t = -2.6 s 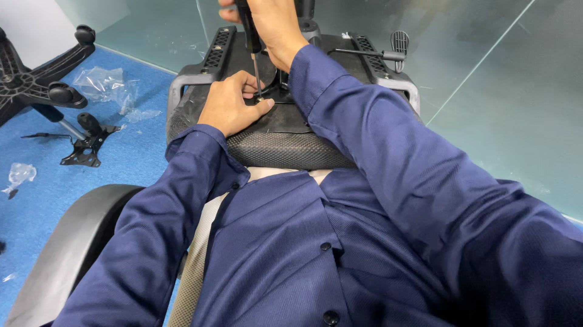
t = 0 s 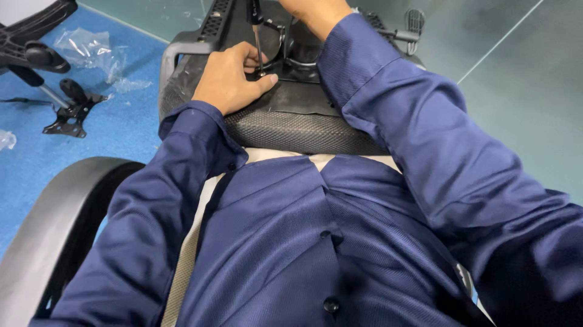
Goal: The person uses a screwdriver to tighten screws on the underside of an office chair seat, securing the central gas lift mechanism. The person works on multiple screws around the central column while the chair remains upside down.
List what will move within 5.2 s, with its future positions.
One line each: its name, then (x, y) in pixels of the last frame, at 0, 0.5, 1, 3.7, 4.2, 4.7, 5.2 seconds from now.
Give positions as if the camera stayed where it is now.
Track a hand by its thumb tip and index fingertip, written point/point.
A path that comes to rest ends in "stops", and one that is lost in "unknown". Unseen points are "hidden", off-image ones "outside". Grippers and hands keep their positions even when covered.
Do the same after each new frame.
black-handled screwdriver: hidden hidden (258, 19) (265, 34) (269, 25) (274, 13) (271, 14)

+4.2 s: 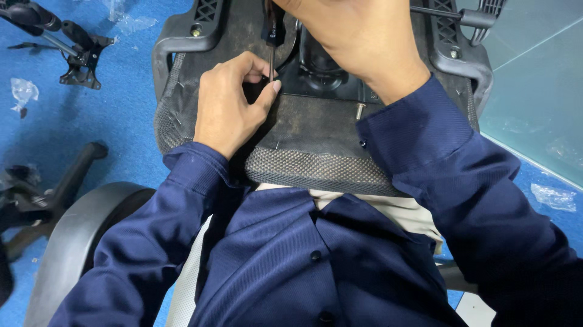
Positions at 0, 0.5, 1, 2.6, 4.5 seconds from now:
black-handled screwdriver: (275, 30) (281, 26) (276, 33) (280, 16) (269, 28)

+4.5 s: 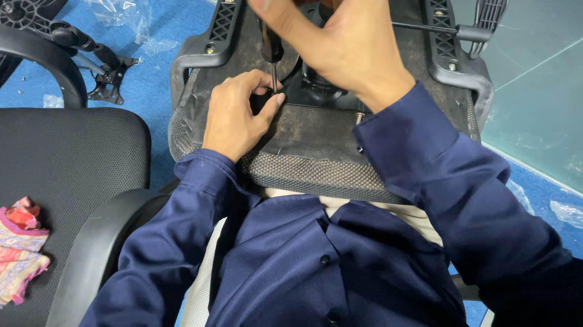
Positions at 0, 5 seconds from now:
black-handled screwdriver: (271, 45) outside
small silver screw: (275, 94) (278, 78)
left hand: (281, 98)/(272, 87) (292, 90)/(270, 66)
right hand: (261, 15)/(268, 10) outside

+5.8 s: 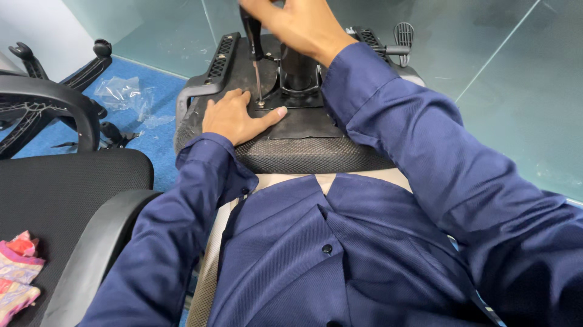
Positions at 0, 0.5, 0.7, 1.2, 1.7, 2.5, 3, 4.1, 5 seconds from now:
black-handled screwdriver: (255, 45) (255, 49) (260, 49) (262, 48) (262, 42) (260, 31) (254, 32) (259, 32) (252, 31)
left hand: (282, 116)/(247, 102) (278, 119)/(258, 95) (279, 118)/(260, 96) (281, 119)/(260, 96) (279, 118)/(259, 95) stops
right hand: (247, 2)/(261, 2) (248, 4)/(243, 4) (244, 8)/(256, 6) (263, 5)/(263, 13) unknown

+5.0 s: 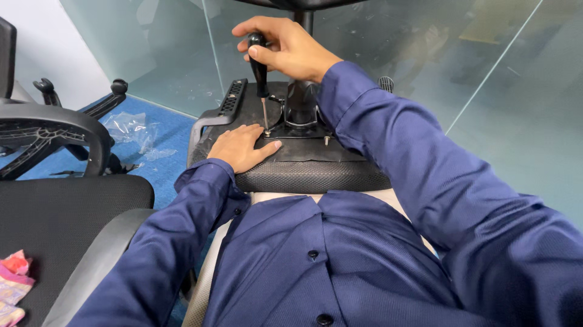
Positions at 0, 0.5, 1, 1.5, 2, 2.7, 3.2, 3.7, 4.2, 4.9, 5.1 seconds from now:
black-handled screwdriver: (261, 82) (262, 81) (262, 80) (258, 82) (261, 80) (267, 82) (263, 83) (273, 85) stops
right hand: (250, 54)/(237, 36) (250, 70)/(261, 43) (251, 64)/(254, 28) (239, 44)/(245, 37) (240, 40)/(248, 37) (247, 43)/(253, 36) (250, 51)/(243, 39) (261, 18)/(269, 41) (274, 17)/(254, 41) (263, 33)/(258, 44) (276, 29)/(257, 43)

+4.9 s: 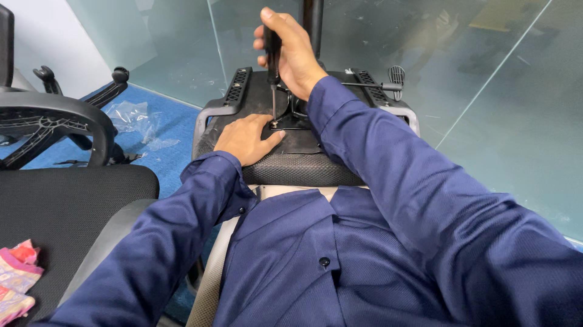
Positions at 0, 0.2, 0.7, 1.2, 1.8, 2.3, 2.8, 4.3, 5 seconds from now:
black-handled screwdriver: (273, 69) (275, 68) (285, 69) (270, 71) (275, 68) (270, 64) (282, 62) (276, 65) (280, 66)
right hand: (270, 13)/(265, 25) (284, 8)/(263, 24) (292, 9)/(281, 22) (265, 7)/(255, 31) (286, 12)/(266, 26) (259, 28)/(256, 35) (278, 65)/(267, 65) (264, 31)/(284, 9) (269, 12)/(272, 13)

